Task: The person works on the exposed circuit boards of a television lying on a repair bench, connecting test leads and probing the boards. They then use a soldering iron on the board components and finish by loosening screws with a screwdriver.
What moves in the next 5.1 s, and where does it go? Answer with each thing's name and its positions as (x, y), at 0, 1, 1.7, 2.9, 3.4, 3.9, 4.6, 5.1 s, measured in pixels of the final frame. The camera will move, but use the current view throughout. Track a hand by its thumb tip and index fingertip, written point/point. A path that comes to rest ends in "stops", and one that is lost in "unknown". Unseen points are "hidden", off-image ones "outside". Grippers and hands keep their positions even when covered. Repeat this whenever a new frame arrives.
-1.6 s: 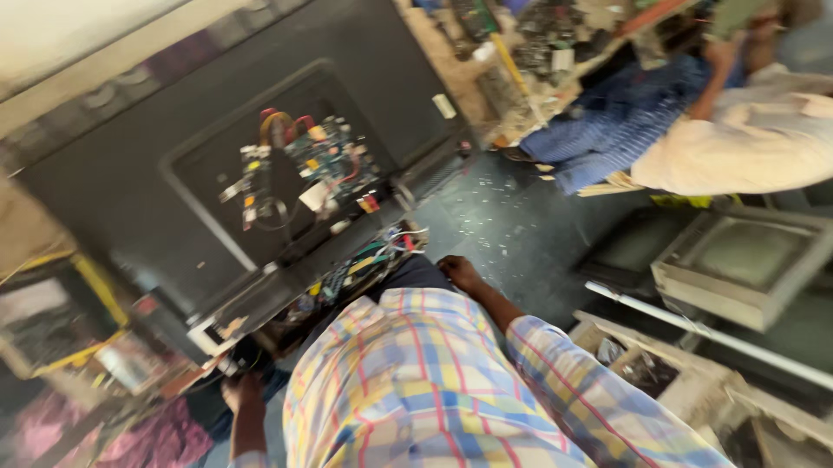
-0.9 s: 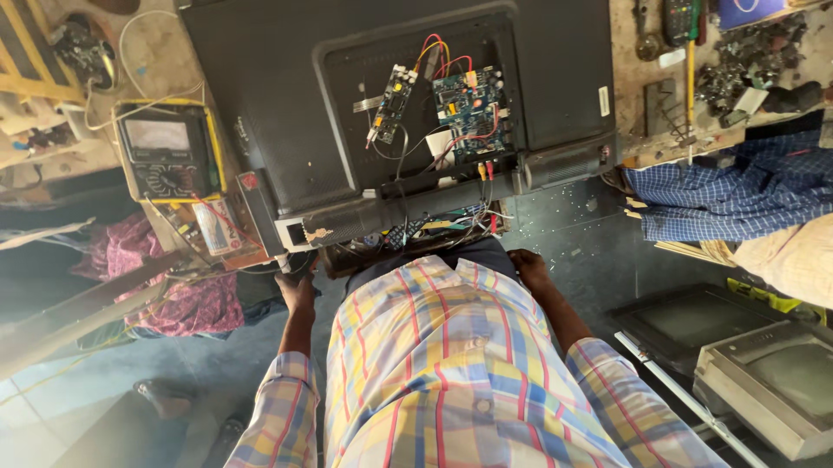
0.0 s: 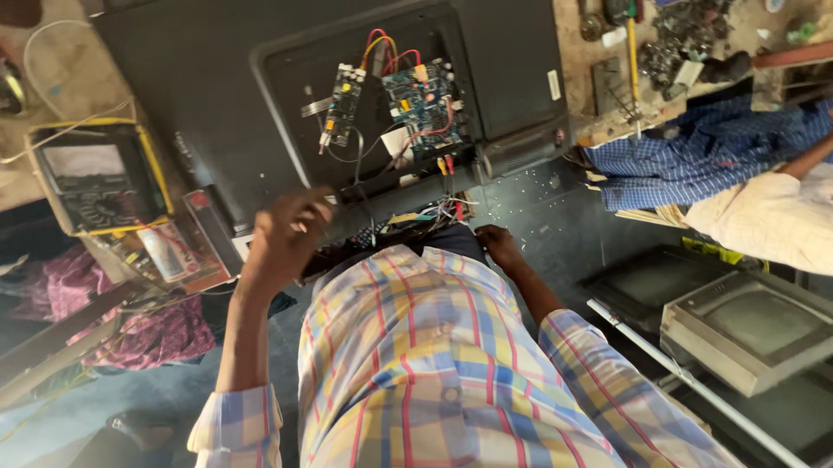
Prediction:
left hand: (320, 218)/(327, 204) (318, 153)/(314, 124) (356, 149)/(328, 120) (350, 150)/(324, 120) stops
right hand: (471, 225)/(466, 225) (472, 231)/(472, 223) (424, 170)/(419, 161) (490, 124)/(489, 116) (449, 139)/(448, 127) (436, 147)/(425, 135) (434, 148)/(427, 132) (437, 135)/(437, 119)

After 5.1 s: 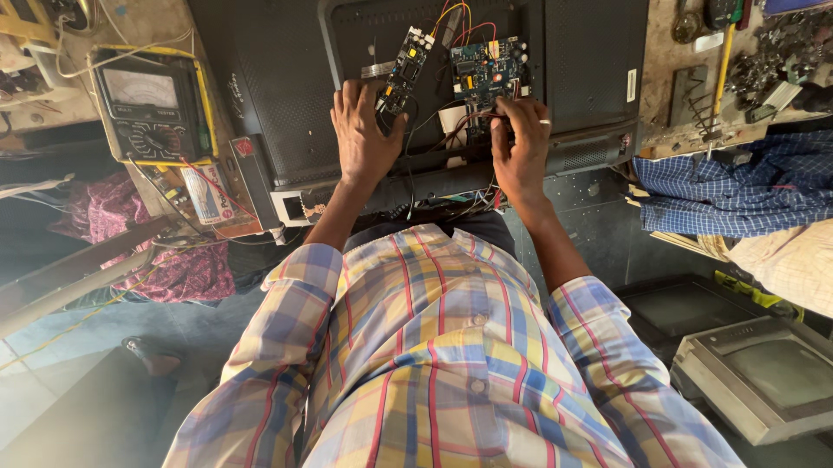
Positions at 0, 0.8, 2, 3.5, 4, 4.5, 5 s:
right hand: (495, 119)/(498, 102) (487, 108)/(499, 88) (503, 117)/(483, 103) (488, 114)/(494, 90) (493, 114)/(499, 82) stops

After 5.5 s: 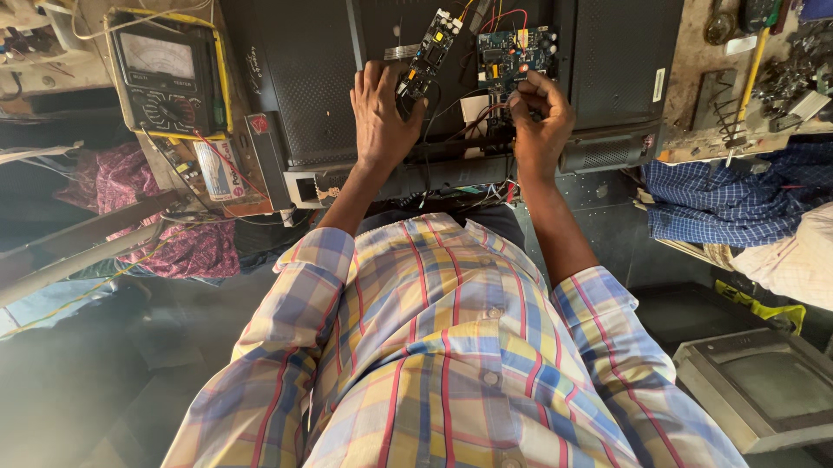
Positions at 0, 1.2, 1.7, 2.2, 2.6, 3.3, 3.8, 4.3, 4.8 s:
left hand: (421, 104)/(401, 66) (409, 104)/(407, 82) (409, 102)/(408, 83) (408, 99)/(405, 81) (410, 98)/(404, 89) stops

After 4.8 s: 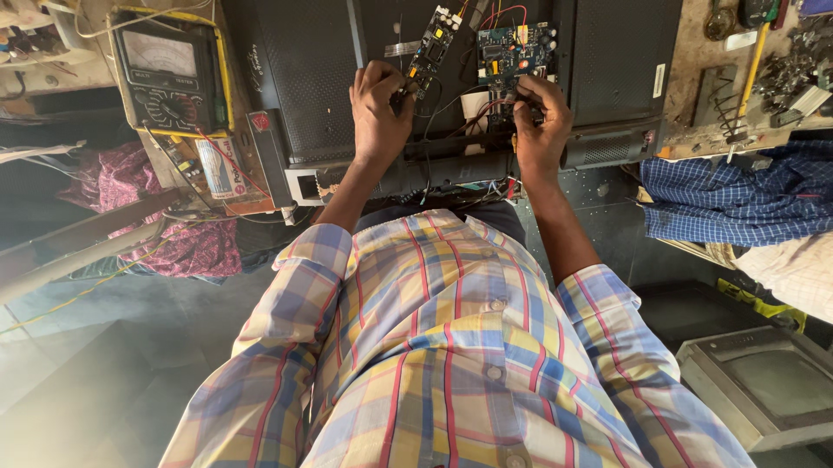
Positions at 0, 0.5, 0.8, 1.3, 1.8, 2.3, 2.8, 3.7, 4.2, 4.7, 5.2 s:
right hand: (513, 102)/(522, 81) (512, 103)/(517, 87) (513, 101)/(521, 84) (569, 107)/(576, 88) (564, 108)/(562, 88) stops

